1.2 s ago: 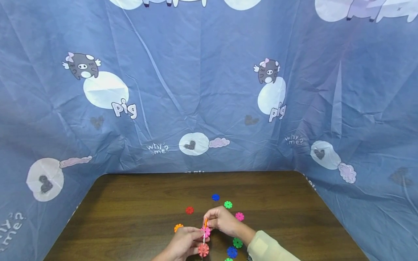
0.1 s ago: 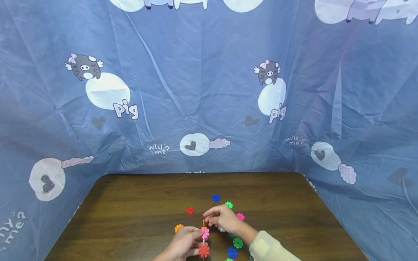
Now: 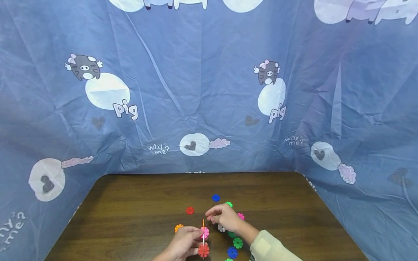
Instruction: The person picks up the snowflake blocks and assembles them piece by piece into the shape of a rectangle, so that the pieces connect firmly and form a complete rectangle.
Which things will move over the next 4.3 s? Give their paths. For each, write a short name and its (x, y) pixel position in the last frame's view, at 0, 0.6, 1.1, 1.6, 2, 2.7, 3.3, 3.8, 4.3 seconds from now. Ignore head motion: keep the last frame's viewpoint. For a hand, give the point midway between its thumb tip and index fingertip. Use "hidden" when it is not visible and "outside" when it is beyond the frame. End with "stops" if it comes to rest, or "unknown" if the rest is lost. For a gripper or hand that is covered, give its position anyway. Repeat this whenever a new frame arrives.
white snowflake block: (221, 228) (221, 227) (221, 226) (222, 226) (221, 226) (211, 217) (207, 218) stops
right hand: (206, 213) (218, 223) (218, 222) (219, 222) (218, 220) (211, 212) (206, 212) stops

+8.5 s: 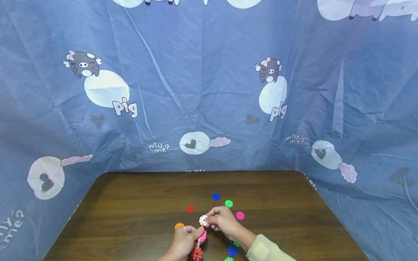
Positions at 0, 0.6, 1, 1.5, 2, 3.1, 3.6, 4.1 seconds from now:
right hand: (203, 215) (204, 216) (205, 217) (206, 214) (205, 212) (205, 214) (221, 209) (219, 210)

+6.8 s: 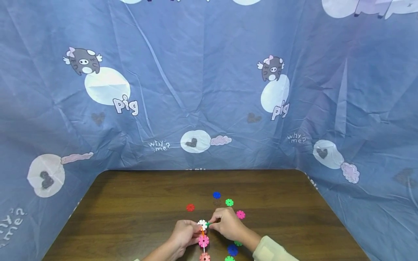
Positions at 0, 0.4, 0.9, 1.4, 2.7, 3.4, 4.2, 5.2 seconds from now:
red, white, pink and orange snowflake block chain: (204, 244) (205, 246) (206, 246) (212, 247) (213, 254) (214, 252) (217, 240) (217, 239)
white snowflake block: (202, 225) (203, 226) (203, 226) (201, 231) (197, 245) (198, 244) (200, 238) (200, 237)
dark green snowflake block: (208, 224) (208, 225) (207, 224) (205, 226) (201, 233) (201, 233) (201, 227) (201, 225)
blue snowflake block: (233, 250) (233, 250) (233, 250) (233, 250) (233, 250) (232, 247) (213, 216) (203, 217)
left hand: (201, 222) (201, 223) (202, 224) (201, 225) (202, 232) (201, 232) (202, 225) (202, 224)
right hand: (207, 221) (206, 222) (206, 221) (204, 220) (226, 237) (231, 237) (211, 213) (202, 212)

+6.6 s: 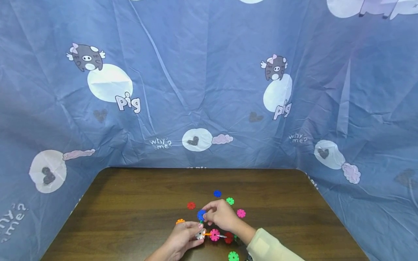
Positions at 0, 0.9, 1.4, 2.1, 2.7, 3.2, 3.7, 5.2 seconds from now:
light green snowflake block: (238, 237) (238, 237) (238, 237) (238, 237) (238, 236) (239, 236) (245, 234) (217, 212)
right hand: (201, 210) (201, 213) (205, 207) (228, 216) (235, 226) (235, 230) (241, 226) (215, 208)

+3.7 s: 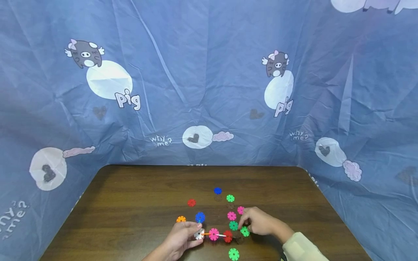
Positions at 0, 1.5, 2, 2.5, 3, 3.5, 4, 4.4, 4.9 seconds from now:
light green snowflake block: (245, 231) (217, 209) (213, 208) (206, 211) (205, 212) stops
right hand: (241, 223) (216, 205) (211, 203) (205, 206) (203, 206) (200, 206) stops

